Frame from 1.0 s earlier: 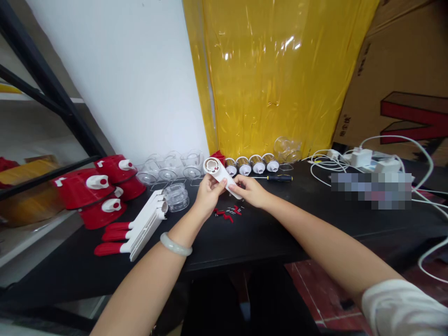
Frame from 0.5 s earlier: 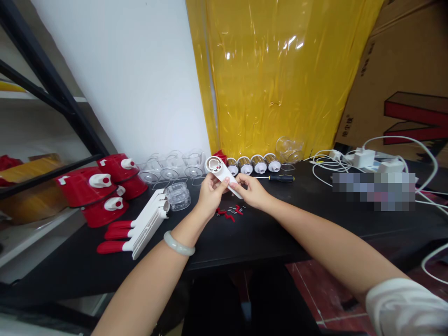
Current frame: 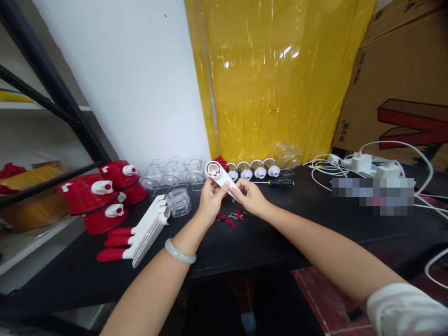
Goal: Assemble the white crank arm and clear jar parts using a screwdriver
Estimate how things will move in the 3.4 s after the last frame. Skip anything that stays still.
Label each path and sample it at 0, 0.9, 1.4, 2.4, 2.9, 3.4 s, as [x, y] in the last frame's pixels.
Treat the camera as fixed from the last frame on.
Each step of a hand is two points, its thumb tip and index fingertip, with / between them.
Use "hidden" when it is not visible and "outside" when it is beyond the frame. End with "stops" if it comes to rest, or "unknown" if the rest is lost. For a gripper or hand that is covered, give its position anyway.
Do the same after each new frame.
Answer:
white crank arm with red handle: [221, 178] [216, 177] [218, 177] [224, 181] [230, 192] [229, 197]
left hand: [231, 182]/[224, 174] [233, 182]/[218, 172] [234, 183]/[220, 174] [228, 191]/[227, 179] [225, 198]/[230, 190] [223, 203]/[226, 194]
right hand: [228, 188]/[235, 194] [230, 194]/[231, 192] [229, 197]/[231, 193] [253, 183]/[257, 181] [285, 187]/[286, 181] [285, 176]/[285, 176]

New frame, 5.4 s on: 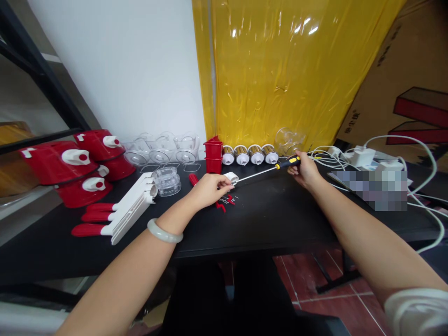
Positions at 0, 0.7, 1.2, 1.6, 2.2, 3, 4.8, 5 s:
white crank arm with red handle: [225, 178] [225, 178] [225, 178] [225, 178] [225, 178] [227, 178] [203, 160] [204, 161]
black and yellow screwdriver: [282, 165] [282, 166] [281, 167] [280, 167] [279, 167] [281, 165] [278, 140] [276, 139]
left hand: [234, 188]/[233, 190] [233, 190]/[232, 192] [232, 189]/[231, 192] [231, 190]/[231, 192] [231, 190]/[230, 193] [236, 189]/[231, 179] [210, 166]/[201, 154] [210, 166]/[200, 150]
right hand: [294, 149]/[296, 160] [294, 150]/[295, 159] [293, 151]/[294, 160] [291, 152]/[291, 159] [291, 154]/[289, 160] [292, 153]/[291, 159] [312, 135]/[302, 144] [312, 134]/[301, 144]

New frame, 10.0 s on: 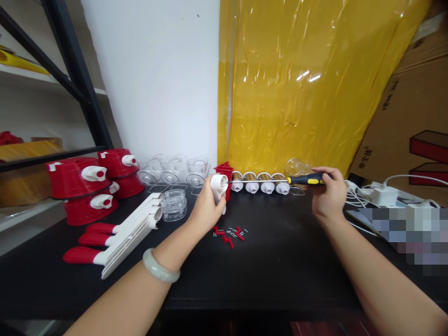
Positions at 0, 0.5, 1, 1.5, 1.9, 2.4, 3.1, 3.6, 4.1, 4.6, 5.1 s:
black and yellow screwdriver: [295, 180] [295, 180] [296, 180] [295, 180] [296, 180] [296, 179] [296, 182] [293, 180] [289, 180] [286, 179] [285, 178]
right hand: [323, 173]/[316, 171] [324, 175]/[318, 172] [329, 173]/[318, 174] [326, 170]/[317, 175] [325, 172]/[321, 172] [328, 173]/[321, 171] [330, 171]/[320, 174] [327, 170]/[314, 173] [322, 169]/[310, 175] [318, 170]/[306, 173] [313, 170]/[304, 174]

